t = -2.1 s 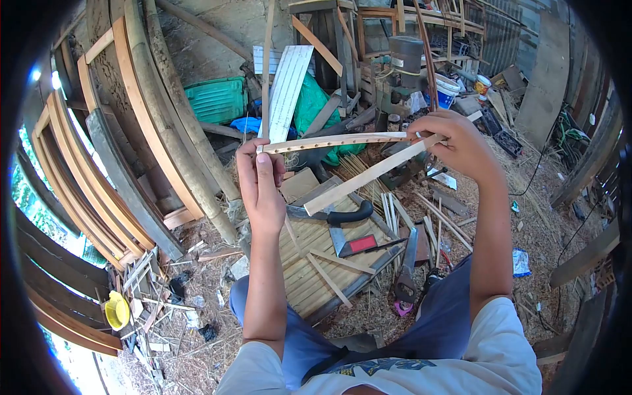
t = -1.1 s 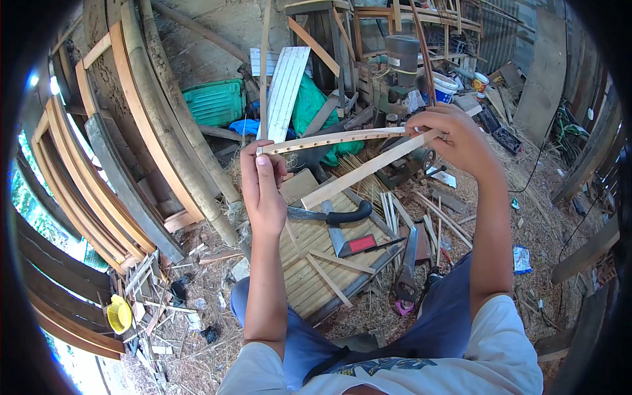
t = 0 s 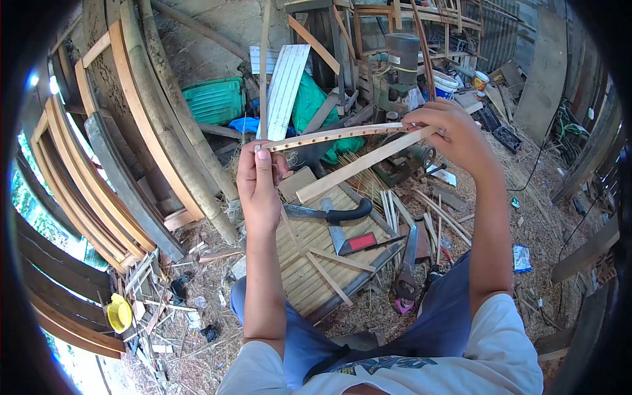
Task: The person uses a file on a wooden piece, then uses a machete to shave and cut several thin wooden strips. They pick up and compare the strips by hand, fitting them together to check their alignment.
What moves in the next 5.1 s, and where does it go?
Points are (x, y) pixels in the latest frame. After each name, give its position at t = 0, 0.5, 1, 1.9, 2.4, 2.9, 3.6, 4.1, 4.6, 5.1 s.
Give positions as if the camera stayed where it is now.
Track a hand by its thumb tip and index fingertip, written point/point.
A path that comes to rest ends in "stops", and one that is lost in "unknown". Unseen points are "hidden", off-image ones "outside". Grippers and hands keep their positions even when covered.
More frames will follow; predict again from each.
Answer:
long wooden strip with drilled holes: (334, 133) (326, 130) (323, 118) (308, 112) (287, 112) (283, 110) (291, 111) (287, 108) (229, 126) (314, 205)
long plain wooden strip: (377, 155) (384, 135) (372, 113) (366, 176) (356, 214) (344, 229) stops
long thin wooden strip: (284, 216) (277, 213) (273, 214) (268, 213) (250, 208) (252, 207) (257, 209) (254, 204) (274, 207) (320, 252)
short wooden strip: (329, 278) (329, 278) (329, 278) (329, 278) (329, 278) (329, 278) (329, 278) (329, 278) (344, 231) (403, 188)
short wooden strip: (343, 260) (343, 260) (343, 260) (343, 260) (343, 260) (343, 260) (333, 257) (319, 263) (351, 227) (411, 184)
left hand: (260, 148)/(275, 145) (246, 147)/(258, 142) (234, 147)/(246, 141) (224, 149)/(235, 145) (207, 154)/(218, 149) (211, 154)/(220, 146) (217, 151)/(227, 145) (211, 153)/(222, 147) (188, 191)/(197, 184) (256, 191)/(263, 191)
right hand: (421, 134)/(410, 123) (413, 123)/(404, 110) (400, 137)/(410, 127) (392, 172)/(393, 167) (357, 216)/(359, 212) (337, 267)/(340, 260) (341, 262)/(340, 252) (326, 273)/(329, 262) (356, 244)/(363, 237) (407, 190)/(400, 190)

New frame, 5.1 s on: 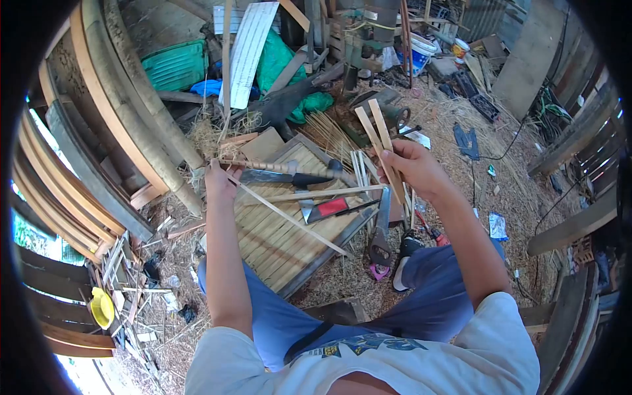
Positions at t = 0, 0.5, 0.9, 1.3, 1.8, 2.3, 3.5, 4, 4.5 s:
long wooden strip with drilled holes: (279, 168) (292, 190) (289, 199) stops
short wooden strip: (378, 150) (385, 147) (351, 156) (330, 169) (236, 228) (203, 230) (197, 242) (194, 226) (187, 217)
short wooden strip: (387, 145) (402, 146) (367, 154) (344, 163) (268, 204) (225, 245) (228, 309) (245, 316) (231, 312)
left hand: (215, 158)/(223, 157) (221, 167)/(220, 166) (292, 143)/(299, 144) (307, 150)/(307, 155) (228, 213)/(221, 203) (204, 233)/(201, 223) (199, 233)/(194, 221) (188, 215)/(181, 201) (182, 207)/(177, 193)
right hand: (382, 151)/(374, 151) (385, 149)/(377, 148) (357, 169)/(353, 169) (342, 176)/(337, 174) (294, 210)/(288, 203) (280, 274)/(272, 266) (280, 302)/(269, 295) (276, 300)/(274, 291) (271, 300)/(268, 291)

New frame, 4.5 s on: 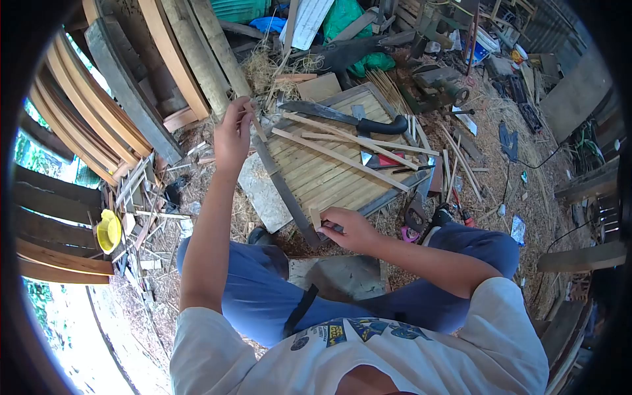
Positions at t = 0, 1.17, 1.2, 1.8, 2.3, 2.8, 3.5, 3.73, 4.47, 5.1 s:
long thin wooden strip: (342, 158) (342, 158) (342, 158) (342, 158) (342, 158) (342, 158) (342, 158) (344, 156) (379, 157) (386, 144)
short wooden strip: (256, 122) (256, 124) (257, 124) (257, 124) (256, 125) (262, 132) (256, 128) (251, 123) (265, 124) (273, 118)
short wooden strip: (316, 219) (316, 222) (316, 222) (317, 225) (316, 223) (313, 220) (302, 216) (302, 213) (306, 208) (306, 204)
left hand: (248, 115)/(246, 98) (279, 145)/(250, 91) (281, 149)/(252, 90) (283, 164)/(255, 96) (295, 180)/(263, 100) (307, 213)/(276, 107) (290, 214)/(260, 106) (291, 210)/(259, 105) (294, 202)/(267, 100) (284, 208)/(258, 104)
right hand: (321, 231)/(320, 221) (321, 232)/(320, 222) (321, 232)/(320, 222) (321, 233)/(322, 223) (321, 233)/(321, 223) (321, 233)/(319, 223) (359, 177)/(354, 162) (367, 169)/(360, 157) (408, 153)/(407, 148) (417, 141)/(418, 138)

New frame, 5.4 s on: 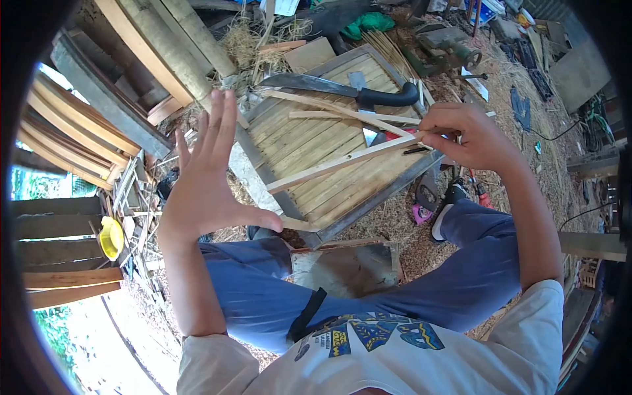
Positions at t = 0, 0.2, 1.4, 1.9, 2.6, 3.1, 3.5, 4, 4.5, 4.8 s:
long thin wooden strip: (387, 147) (395, 155) (408, 171) (408, 171) (371, 167) (340, 188) (324, 192) (325, 192) (317, 203) (303, 212)
short wooden strip: (240, 118) (241, 117) (248, 116) (248, 116) (239, 108) (238, 110) (227, 112) (234, 110) (226, 115) hidden
right hand: (427, 140)/(426, 135) (431, 146)/(428, 137) (442, 155)/(441, 147) (441, 153)/(440, 146) (369, 176)/(373, 173) (325, 186)/(333, 189) (314, 196)/(320, 193) (315, 202)/(320, 194) (309, 207)/(311, 199) (297, 212)/(298, 209)

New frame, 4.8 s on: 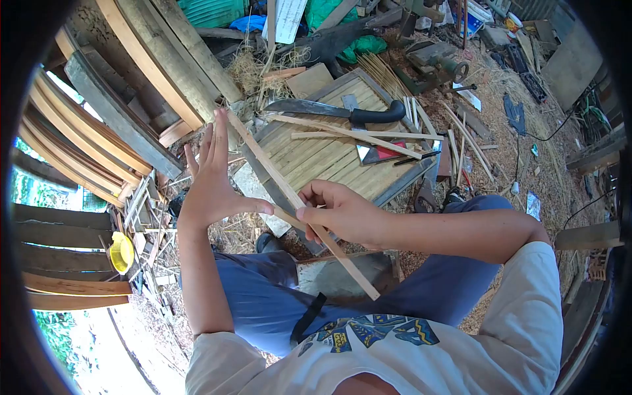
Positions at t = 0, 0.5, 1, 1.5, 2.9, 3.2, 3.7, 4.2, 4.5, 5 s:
long thin wooden strip: (298, 203) (288, 210) (294, 217) (293, 219) (306, 202) (309, 203) (312, 204) (312, 207) stops
short wooden strip: (291, 219) (298, 224) (310, 209) (306, 227) (298, 231) (300, 231) (302, 231) (301, 233) (301, 235) (307, 231)
left hand: (275, 219)/(219, 111) (276, 218)/(218, 113) (287, 221)/(229, 114) (287, 225)/(232, 115) (229, 128)/(220, 113) (230, 130)/(218, 113) (226, 131)/(224, 116) (226, 131)/(225, 120) (224, 133)/(223, 120) (229, 129)/(220, 119)
right hand: (296, 211)/(298, 210) (286, 219)/(281, 196) (288, 226)/(285, 197) (287, 230)/(285, 201) (304, 217)/(291, 183) (309, 216)/(299, 189) (310, 218)/(301, 189) (311, 219)/(306, 204) (313, 215)/(305, 204) (317, 214)/(307, 205)

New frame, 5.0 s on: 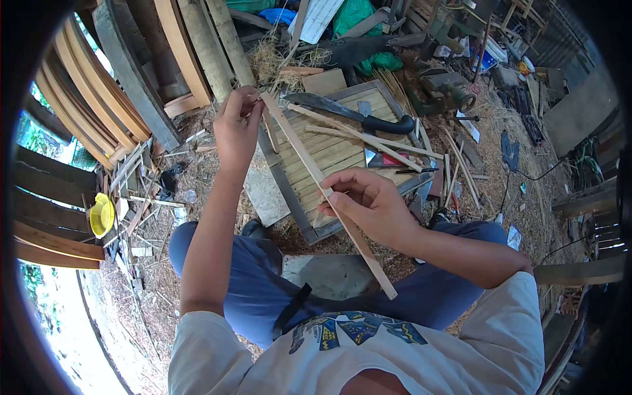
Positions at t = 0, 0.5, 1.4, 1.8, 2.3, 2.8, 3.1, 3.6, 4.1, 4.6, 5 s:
long thin wooden strip: (329, 194) (329, 193) (328, 193) (329, 193) (330, 193) (327, 193) (326, 194) (323, 198) (318, 204) (318, 205) (324, 198)
short wooden strip: (321, 210) (322, 212) (321, 212) (322, 212) (322, 212) (321, 213) (320, 214) (319, 214) (327, 210) (334, 206) (319, 217)
right hand: (335, 195)/(325, 186) (334, 197)/(325, 188) (334, 197)/(324, 187) (335, 196)/(325, 187) (340, 191)/(325, 185) (337, 196)/(322, 185) (336, 196)/(321, 184) (337, 202)/(317, 187) (334, 219)/(313, 195) (336, 214)/(316, 193) (336, 210)/(318, 187)

